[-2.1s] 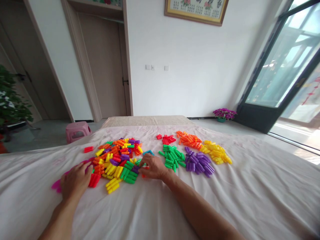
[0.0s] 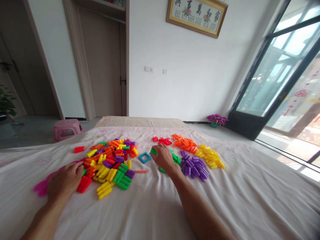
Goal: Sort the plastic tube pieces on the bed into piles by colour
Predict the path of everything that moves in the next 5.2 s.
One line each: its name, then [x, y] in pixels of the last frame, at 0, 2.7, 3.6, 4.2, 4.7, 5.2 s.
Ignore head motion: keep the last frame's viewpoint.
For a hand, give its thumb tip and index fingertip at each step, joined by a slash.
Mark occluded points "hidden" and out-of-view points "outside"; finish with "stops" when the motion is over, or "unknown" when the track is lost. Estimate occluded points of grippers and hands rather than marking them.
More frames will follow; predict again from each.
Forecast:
green tube piece: [123, 168] [123, 168] [126, 170] [165, 149] hidden hidden
wide green tube block: [125, 183] [125, 183] [125, 183] [125, 183] [125, 183] [126, 189]
right hand: [152, 155]/[151, 150] [137, 172]/[128, 164] [129, 172]/[127, 168] [169, 148]/[166, 146] [126, 177]/[125, 173] [122, 192]/[121, 180]

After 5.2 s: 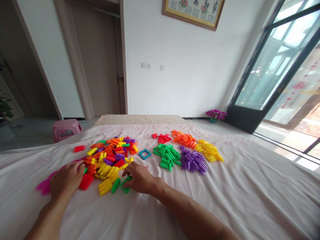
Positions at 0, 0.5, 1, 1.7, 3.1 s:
wide green tube block: [126, 184] [161, 147] hidden hidden hidden
narrow green tube piece: [115, 185] [115, 185] [115, 185] [146, 148] hidden
yellow tube block: [114, 173] [114, 173] [114, 173] [114, 173] [123, 179]
right hand: [123, 188]/[123, 176] [160, 149]/[158, 148] [121, 184]/[113, 178] [147, 149]/[146, 147] [122, 184]/[121, 177]

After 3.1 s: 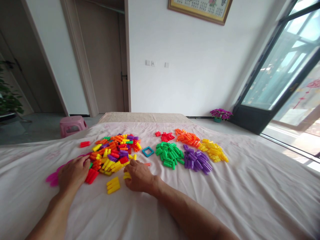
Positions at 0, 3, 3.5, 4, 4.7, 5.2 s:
wide yellow tube block: [113, 185] [166, 136] hidden hidden hidden hidden
yellow tube piece: hidden [118, 168] [118, 168] [118, 168] [118, 169] [164, 135]
right hand: [126, 180]/[124, 173] [163, 140]/[163, 139] [203, 135]/[206, 134] [141, 160]/[138, 151] [119, 181]/[117, 175] [164, 136]/[162, 138]

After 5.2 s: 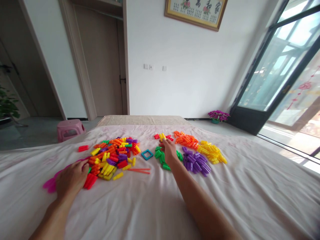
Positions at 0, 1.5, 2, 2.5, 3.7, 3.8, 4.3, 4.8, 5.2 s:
small yellow tube piece: [134, 161] [142, 157] [200, 142] hidden hidden hidden hidden hidden hidden
small yellow tube piece: [130, 160] [130, 160] [130, 160] [130, 160] [178, 142] [192, 143] hidden hidden hidden
red tube piece: [122, 164] [122, 164] [122, 164] [122, 164] [122, 164] [122, 164] [122, 164] [123, 167] [145, 144]
right hand: [162, 138]/[161, 140] [142, 158]/[141, 156] [199, 143]/[198, 139] [161, 151]/[155, 149] [179, 144]/[178, 143] [192, 143]/[192, 142] [154, 159]/[152, 159] [125, 167]/[126, 164] [147, 145]/[146, 145]

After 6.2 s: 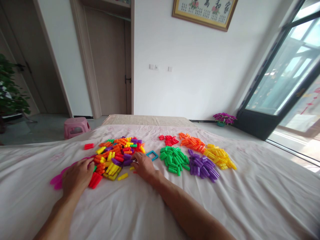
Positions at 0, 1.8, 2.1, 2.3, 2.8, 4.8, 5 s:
wide purple tube block: hidden [132, 155] [140, 160] [156, 159] [150, 168] [207, 182] [207, 182]
red tube block: hidden hidden [133, 161] [150, 158] [142, 169] [135, 180] [135, 179]
left hand: [92, 162]/[93, 160] [92, 162]/[93, 160] [92, 162]/[93, 160] [92, 162]/[92, 160] [125, 167]/[126, 159] [91, 161]/[91, 161] [92, 161]/[92, 161]
right hand: [133, 163]/[131, 160] [131, 160]/[132, 158] [146, 159]/[146, 158] [160, 157]/[160, 157] [154, 167]/[153, 166] [139, 176]/[138, 173] [140, 174]/[139, 173]

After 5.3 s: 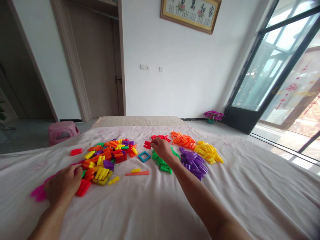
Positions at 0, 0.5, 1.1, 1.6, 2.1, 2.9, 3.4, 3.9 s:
small yellow tube piece: [135, 151] [135, 151] [135, 149] [181, 134] hidden hidden hidden hidden
orange tube piece: [131, 153] [131, 153] [131, 153] [131, 153] [131, 153] [144, 147] [174, 136] hidden
right hand: [152, 145]/[151, 144] [143, 152]/[140, 150] [136, 150]/[137, 151] [182, 132]/[181, 136] [161, 140]/[160, 139] [145, 150]/[146, 147] [174, 137]/[175, 135] [135, 169]/[135, 168]

